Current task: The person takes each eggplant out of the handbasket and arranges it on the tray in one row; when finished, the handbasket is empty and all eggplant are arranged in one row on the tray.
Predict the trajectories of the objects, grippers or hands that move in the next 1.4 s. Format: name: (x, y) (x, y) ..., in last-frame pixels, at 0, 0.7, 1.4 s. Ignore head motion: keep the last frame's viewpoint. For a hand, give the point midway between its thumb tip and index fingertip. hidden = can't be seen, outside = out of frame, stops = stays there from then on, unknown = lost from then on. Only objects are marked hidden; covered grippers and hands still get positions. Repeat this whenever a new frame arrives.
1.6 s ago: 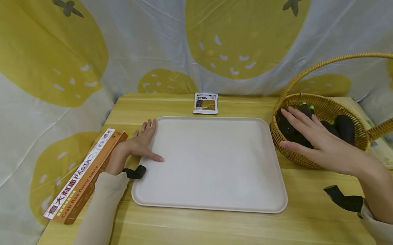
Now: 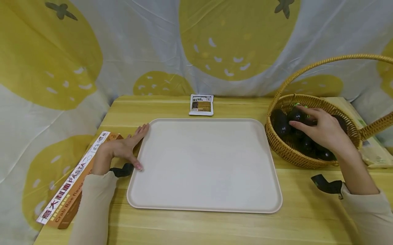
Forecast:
right hand: (291, 113) (294, 115) (297, 126)

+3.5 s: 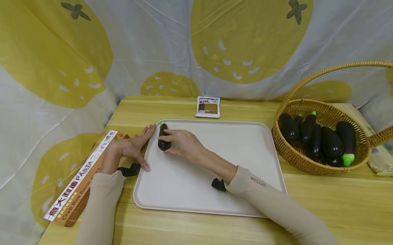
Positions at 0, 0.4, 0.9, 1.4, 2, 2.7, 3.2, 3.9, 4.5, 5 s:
dark purple eggplant: (164, 137) (161, 141) (160, 141) (156, 140) stops
right hand: (157, 146) (153, 151) (153, 144) (149, 143) (150, 142) (231, 128) (293, 116) (287, 117) (286, 121) (288, 121)

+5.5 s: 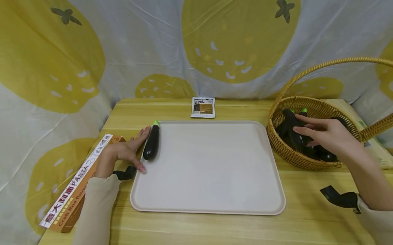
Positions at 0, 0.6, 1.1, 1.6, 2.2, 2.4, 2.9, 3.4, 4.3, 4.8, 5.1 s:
dark purple eggplant: (296, 129) (275, 143) (199, 134) (171, 137) (167, 140) (166, 141) (163, 142) stops
right hand: (292, 121) (273, 137) (195, 129) (166, 132) (162, 136) (161, 137) (159, 137) (158, 138) (176, 132) (253, 124) (286, 118)

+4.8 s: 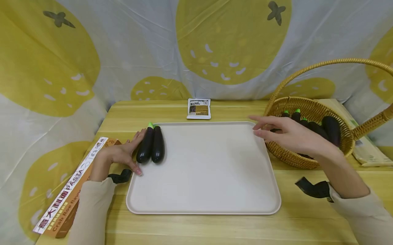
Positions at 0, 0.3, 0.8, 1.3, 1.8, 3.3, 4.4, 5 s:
dark purple eggplant: (295, 116) (295, 116) (295, 116) (293, 125) (292, 126) (292, 124) (249, 148) (184, 144)
right hand: (248, 125) (280, 118) (291, 115) (290, 118) (290, 122) (289, 115) (249, 139) (178, 139)

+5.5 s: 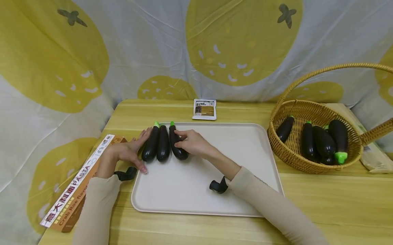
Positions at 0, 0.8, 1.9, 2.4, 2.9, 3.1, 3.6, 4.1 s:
right hand: (170, 138) (168, 137) (170, 140) (170, 138) (170, 139) (170, 138) (179, 132) (244, 122)

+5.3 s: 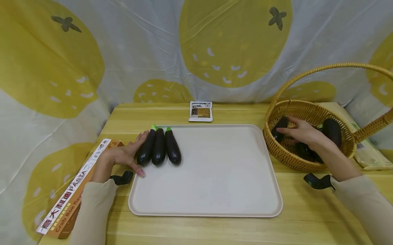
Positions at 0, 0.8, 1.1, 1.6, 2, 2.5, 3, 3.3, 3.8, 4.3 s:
dark purple eggplant: (280, 129) (279, 129) (284, 128) (291, 138) (259, 151) (213, 150) (190, 143) (184, 144) stops
right hand: (281, 121) (280, 124) (287, 121) (296, 131) (264, 143) (214, 144) (188, 138) (180, 140) stops

